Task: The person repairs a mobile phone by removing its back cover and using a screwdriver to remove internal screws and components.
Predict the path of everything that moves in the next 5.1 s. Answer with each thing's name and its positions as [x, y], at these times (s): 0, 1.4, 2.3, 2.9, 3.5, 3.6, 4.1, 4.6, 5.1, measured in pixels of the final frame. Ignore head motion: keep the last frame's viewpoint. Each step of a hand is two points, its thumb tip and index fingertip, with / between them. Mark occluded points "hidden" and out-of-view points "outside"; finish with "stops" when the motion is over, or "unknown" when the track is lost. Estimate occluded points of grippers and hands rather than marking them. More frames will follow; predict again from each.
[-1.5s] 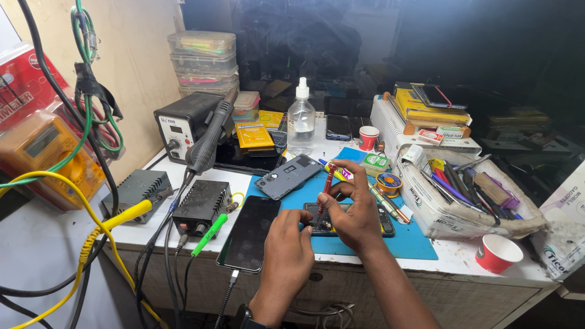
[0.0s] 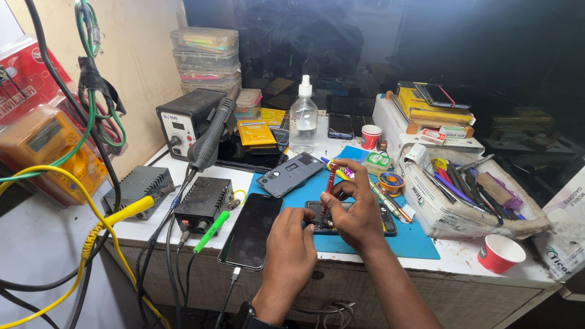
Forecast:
red precision screwdriver: [329, 188] [327, 189] [323, 189] [326, 190] [327, 190] [330, 190] [325, 191] [328, 189] [344, 183]
left hand: [311, 226]/[310, 218] [310, 226]/[311, 219] [310, 227]/[311, 219] [311, 226]/[310, 218] [311, 213]/[309, 208] [299, 182]/[299, 182] [281, 169]/[281, 168] [283, 173]/[281, 167] [278, 166]/[275, 157]
right hand: [324, 198]/[337, 164] [321, 196]/[335, 169] [317, 197]/[327, 169] [326, 192]/[334, 170] [327, 191]/[335, 169] [323, 190]/[336, 169] [321, 194]/[332, 170] [322, 192]/[334, 167] [337, 180]/[355, 161]

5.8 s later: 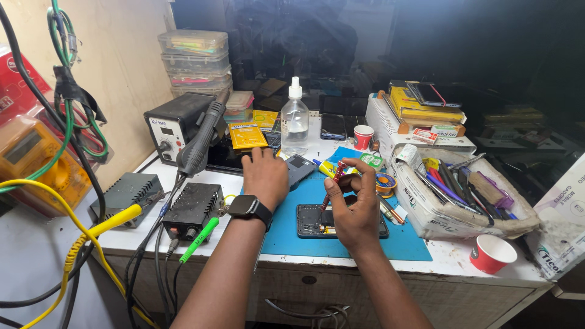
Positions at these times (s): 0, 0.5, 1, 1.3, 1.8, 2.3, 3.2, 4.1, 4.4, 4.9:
red precision screwdriver: [334, 185] [350, 178] [350, 183] [348, 190] [341, 195] [340, 195] [343, 196] [327, 197] stops
left hand: [276, 175]/[275, 168] [309, 190]/[302, 185] [320, 235]/[314, 229] [311, 237]/[311, 230] [310, 236]/[309, 229] [307, 234]/[309, 230] stops
right hand: [328, 181]/[345, 161] [347, 171]/[369, 157] [345, 179]/[365, 161] [346, 185]/[365, 166] [336, 195]/[354, 174] [334, 197]/[351, 177] [339, 194]/[357, 174] [324, 204]/[337, 175] stops

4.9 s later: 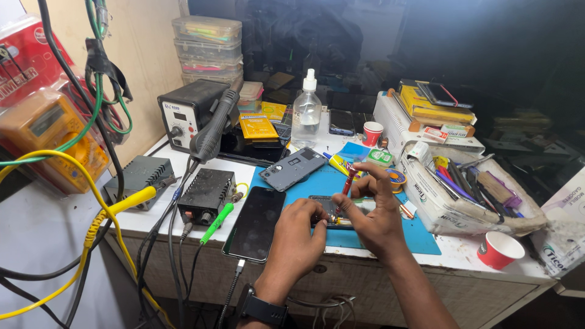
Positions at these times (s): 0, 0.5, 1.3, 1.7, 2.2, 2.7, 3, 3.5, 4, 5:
red precision screwdriver: [346, 186] [345, 193] [348, 166] [323, 141] [325, 142] [332, 140] [345, 154] [342, 169] [338, 172] [331, 174]
left hand: [322, 223]/[323, 220] [321, 226]/[321, 223] [320, 218]/[315, 205] [328, 218]/[317, 204] [332, 217]/[318, 199] [331, 216]/[315, 197] [338, 228]/[302, 182] stops
right hand: [337, 197]/[353, 164] [337, 200]/[355, 168] [340, 174]/[366, 148] [317, 145]/[336, 126] [320, 146]/[339, 129] [325, 141]/[346, 125] [337, 157]/[363, 139] [334, 172]/[359, 153] [332, 175]/[355, 156] [327, 175]/[347, 156]

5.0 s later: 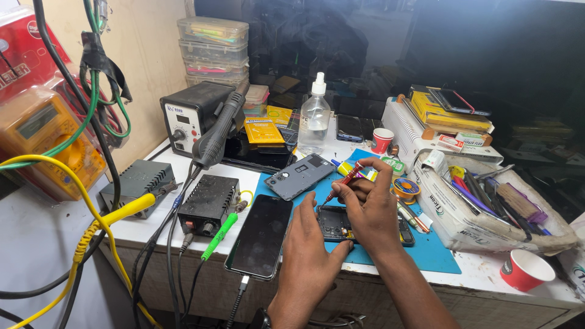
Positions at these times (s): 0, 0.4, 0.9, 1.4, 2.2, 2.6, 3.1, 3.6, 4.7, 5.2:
red precision screwdriver: [342, 184] [328, 179] [325, 176] [328, 175] [327, 178] [329, 178] [323, 153] [325, 156] [362, 173] [369, 181]
left hand: [350, 245]/[308, 193] [349, 245]/[309, 195] [351, 246]/[301, 188] [348, 242]/[316, 205] [348, 243]/[318, 214] stops
right hand: [338, 185]/[359, 165] [321, 196]/[337, 156] [319, 181]/[331, 151] [323, 180]/[338, 154] [325, 183]/[336, 157] [325, 183]/[338, 156] [318, 155]/[339, 135] [319, 159]/[339, 140] [357, 173]/[385, 155] [364, 181]/[392, 166]

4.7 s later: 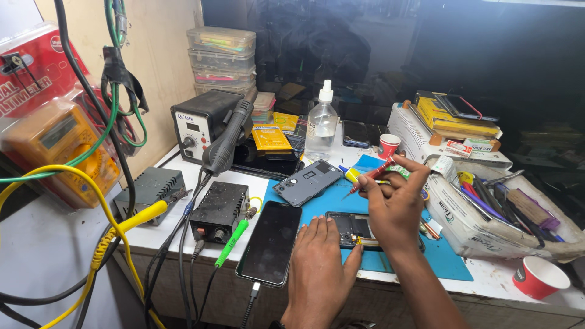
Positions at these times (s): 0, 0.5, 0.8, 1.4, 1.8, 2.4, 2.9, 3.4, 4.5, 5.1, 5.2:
red precision screwdriver: [371, 177] [378, 186] [378, 187] [377, 188] [376, 187] [364, 187] [362, 187] [363, 185] [331, 150] stops
right hand: [366, 177]/[394, 160] [373, 185]/[401, 171] [373, 187]/[401, 172] [373, 187]/[398, 171] [371, 187]/[396, 171] [354, 191]/[376, 163] [355, 193]/[377, 167] [360, 187]/[378, 165] [328, 152]/[344, 130] stops

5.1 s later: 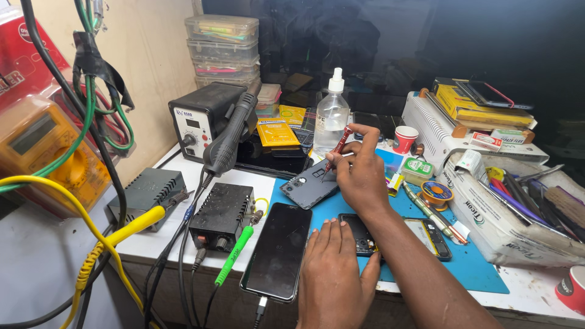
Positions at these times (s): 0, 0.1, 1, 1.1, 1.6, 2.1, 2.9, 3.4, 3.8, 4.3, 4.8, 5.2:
red precision screwdriver: [337, 150] [338, 150] [378, 200] [375, 201] [365, 206] [359, 210] [358, 211] [354, 208] [357, 181] [344, 155] stops
left hand: [375, 258]/[339, 225] [374, 258]/[339, 224] [374, 264]/[318, 206] [374, 263]/[318, 204] [371, 263]/[319, 204] [371, 266]/[321, 207] [373, 261]/[321, 206] [371, 266]/[321, 209] [370, 266]/[320, 210] [375, 263]/[324, 212] stops
right hand: [333, 154]/[354, 130] [335, 154]/[355, 130] [370, 207]/[399, 172] [367, 211]/[395, 175] [356, 217]/[383, 181] [346, 226]/[370, 185] [350, 223]/[370, 185] [350, 224]/[366, 182] [350, 191]/[372, 156] [338, 159]/[362, 138] stops

